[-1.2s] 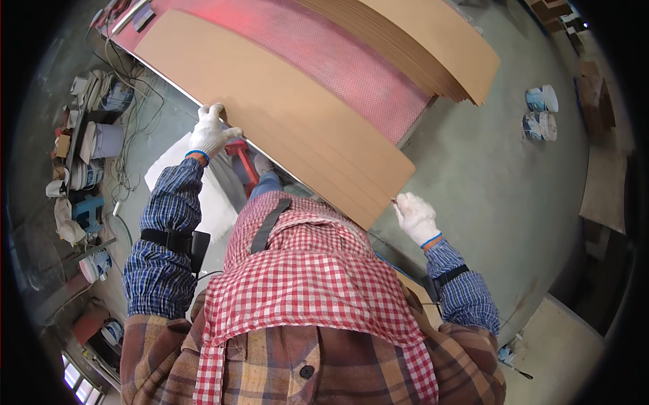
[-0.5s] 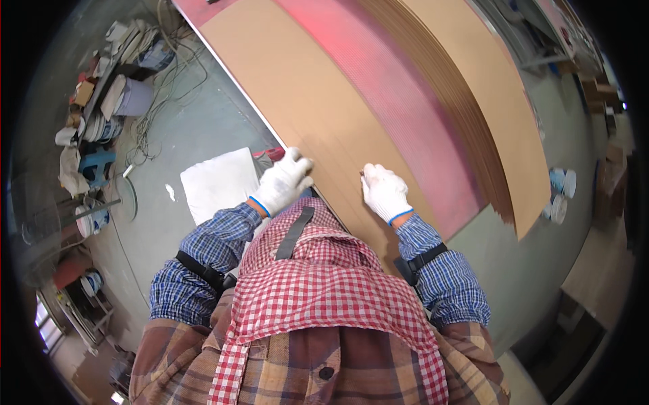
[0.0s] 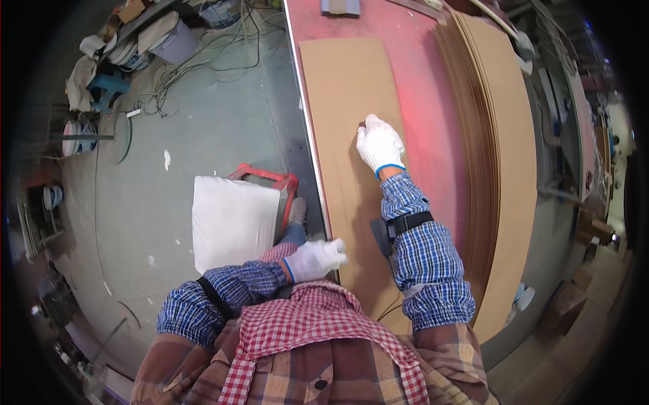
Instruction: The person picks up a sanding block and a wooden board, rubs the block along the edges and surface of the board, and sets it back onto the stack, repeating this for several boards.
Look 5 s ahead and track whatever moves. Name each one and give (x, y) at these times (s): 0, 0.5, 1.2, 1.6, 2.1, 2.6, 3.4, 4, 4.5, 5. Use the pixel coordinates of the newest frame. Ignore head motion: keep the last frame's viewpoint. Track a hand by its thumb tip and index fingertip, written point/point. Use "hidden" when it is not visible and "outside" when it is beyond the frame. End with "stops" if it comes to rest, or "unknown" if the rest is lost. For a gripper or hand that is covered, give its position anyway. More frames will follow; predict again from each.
small reddish-brown sanding block: (362, 126) (352, 44) (345, 39) (356, 97) (372, 256) (376, 325) (363, 326) (360, 268) (352, 161) (384, 246)
left hand: (338, 265)/(342, 263) (342, 282)/(352, 277) (345, 277)/(352, 271) (343, 267)/(351, 264) (338, 237)/(341, 231) (330, 220)/(332, 197) (326, 218)/(314, 213) (345, 275)/(338, 271) (354, 303)/(343, 293) (361, 312)/(352, 304)
right hand: (362, 129)/(368, 129) (351, 42)/(358, 44) (343, 40)/(352, 41) (352, 101)/(360, 100) (370, 261)/(377, 260) (375, 329)/(379, 330) (361, 330)/(364, 329) (358, 273)/(364, 272) (352, 167)/(358, 163) (346, 62)/(351, 60)

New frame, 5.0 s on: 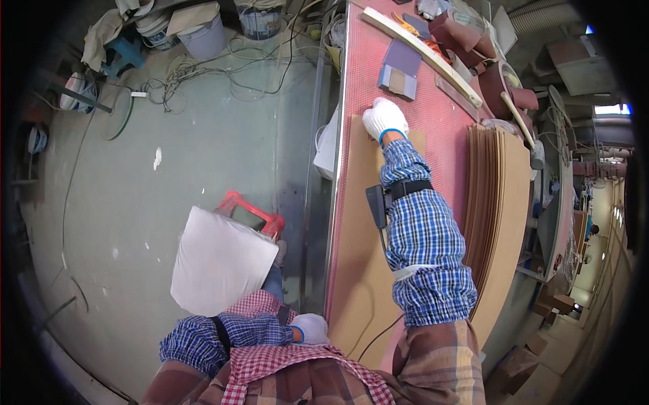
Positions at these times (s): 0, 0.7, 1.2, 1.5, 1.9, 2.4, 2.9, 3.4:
long tan wooden board: (365, 248) (374, 247) (370, 286) (374, 309) (402, 348) (464, 336) (475, 308) (475, 313)
small reddish-brown sanding block: (362, 281) (366, 352) (346, 371) (345, 378) (346, 401) outside outside (334, 404)
left hand: (328, 343)/(319, 335) (332, 308)/(321, 307) (337, 305)/(330, 307) (357, 307)/(352, 308) (360, 335)/(363, 330) (457, 305)/(454, 309) (466, 281)/(459, 284) (457, 298)/(438, 296)
right hand: (371, 111)/(373, 110) (372, 349)/(367, 354) (358, 370)/(352, 371) (359, 378)/(355, 377) (358, 402)/(356, 400) outside outside outside/(340, 404)

